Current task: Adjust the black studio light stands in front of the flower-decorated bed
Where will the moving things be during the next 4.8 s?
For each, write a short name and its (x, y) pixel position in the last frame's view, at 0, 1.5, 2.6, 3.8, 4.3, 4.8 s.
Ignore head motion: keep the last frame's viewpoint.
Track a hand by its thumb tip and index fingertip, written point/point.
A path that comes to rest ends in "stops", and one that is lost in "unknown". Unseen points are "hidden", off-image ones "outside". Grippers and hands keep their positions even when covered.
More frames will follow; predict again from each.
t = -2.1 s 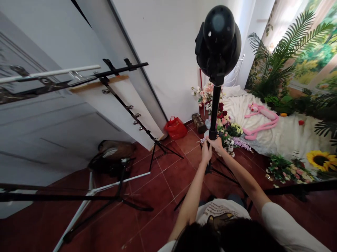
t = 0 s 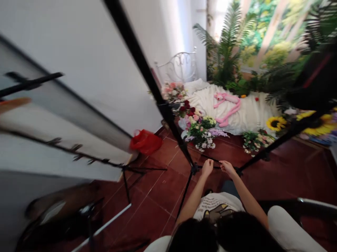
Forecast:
black light stand with red-striped LED lamp: (298, 127) (291, 125) (276, 137) (278, 143) stops
black light stand with rounded strobe head: (164, 109) (164, 109) (164, 109) (164, 109) (174, 107) (174, 107)
left hand: (212, 161)/(213, 162) (270, 148)/(269, 149) (265, 152)/(266, 149) (222, 147)/(223, 146) (179, 150)/(179, 149) (181, 141)/(182, 138)
right hand: (220, 161)/(219, 162) (274, 151)/(280, 151) (269, 144)/(275, 139) (238, 149)/(241, 147) (178, 135)/(184, 135) (183, 137)/(184, 136)

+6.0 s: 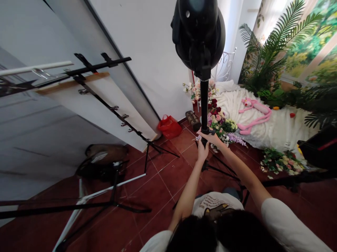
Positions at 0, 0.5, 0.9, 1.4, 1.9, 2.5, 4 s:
black light stand with red-striped LED lamp: (313, 176) (313, 176) (313, 176) (313, 176) (316, 171) (321, 170) outside
black light stand with rounded strobe head: (204, 111) (204, 111) (203, 111) (208, 134) stops
left hand: (208, 141)/(205, 137) (208, 141)/(204, 137) (209, 153)/(204, 149) (259, 165)/(259, 167) (302, 182)/(300, 180) (302, 182)/(297, 180) (298, 179)/(296, 175)
right hand: (198, 132)/(198, 130) (209, 133)/(209, 130) (211, 134)/(211, 134) (269, 174)/(266, 172) (297, 187)/(288, 189) (298, 189)/(292, 189) (321, 157)/(323, 158)

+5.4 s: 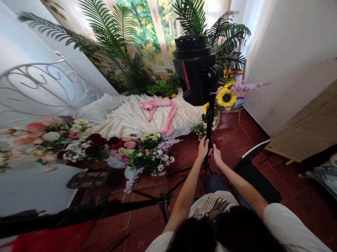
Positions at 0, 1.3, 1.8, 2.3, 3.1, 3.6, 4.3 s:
black light stand with red-striped LED lamp: (211, 112) (177, 164) stops
black light stand with rounded strobe head: (84, 213) (5, 207) (18, 202) (6, 203) outside (22, 188) (24, 187)
left hand: (207, 140)/(207, 137) (103, 217)/(94, 217) (103, 218)/(93, 218) (98, 215)/(90, 212) (102, 213)/(96, 211) (99, 214)/(94, 211) (100, 214)/(93, 211)

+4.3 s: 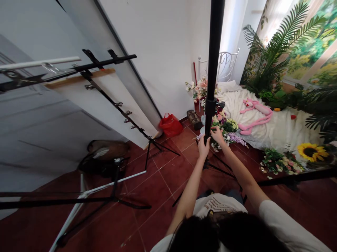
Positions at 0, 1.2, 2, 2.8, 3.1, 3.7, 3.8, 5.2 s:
black light stand with red-striped LED lamp: (305, 177) outside outside (327, 169) (316, 171) (312, 172) (310, 175) (310, 175)
black light stand with rounded strobe head: (211, 105) (206, 131) (206, 131) (206, 131) (206, 131) (206, 131) (206, 131) (211, 104)
left hand: (209, 138)/(206, 134) (302, 179)/(300, 177) (301, 179)/(299, 177) (296, 183)/(294, 176) (293, 182)/(293, 177) unknown
right hand: (209, 129)/(211, 128) (294, 186)/(294, 187) (293, 187)/(296, 187) (311, 171)/(325, 167) (298, 175)/(310, 170) (298, 189)/(297, 190) (300, 189)/(297, 192) (212, 131)/(211, 131)

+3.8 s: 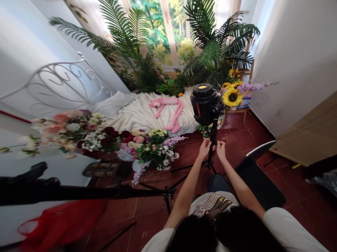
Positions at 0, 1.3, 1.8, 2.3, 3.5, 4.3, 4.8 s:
black light stand with rounded strobe head: (100, 193) (57, 163) (51, 165) (40, 176) (61, 166) (98, 192) (98, 192)
right hand: (218, 141)/(219, 143) (114, 181)/(113, 181) (119, 179)/(117, 178) (32, 213)/(38, 199) (113, 183)/(117, 179) (190, 154)/(190, 156) (217, 140)/(214, 146)

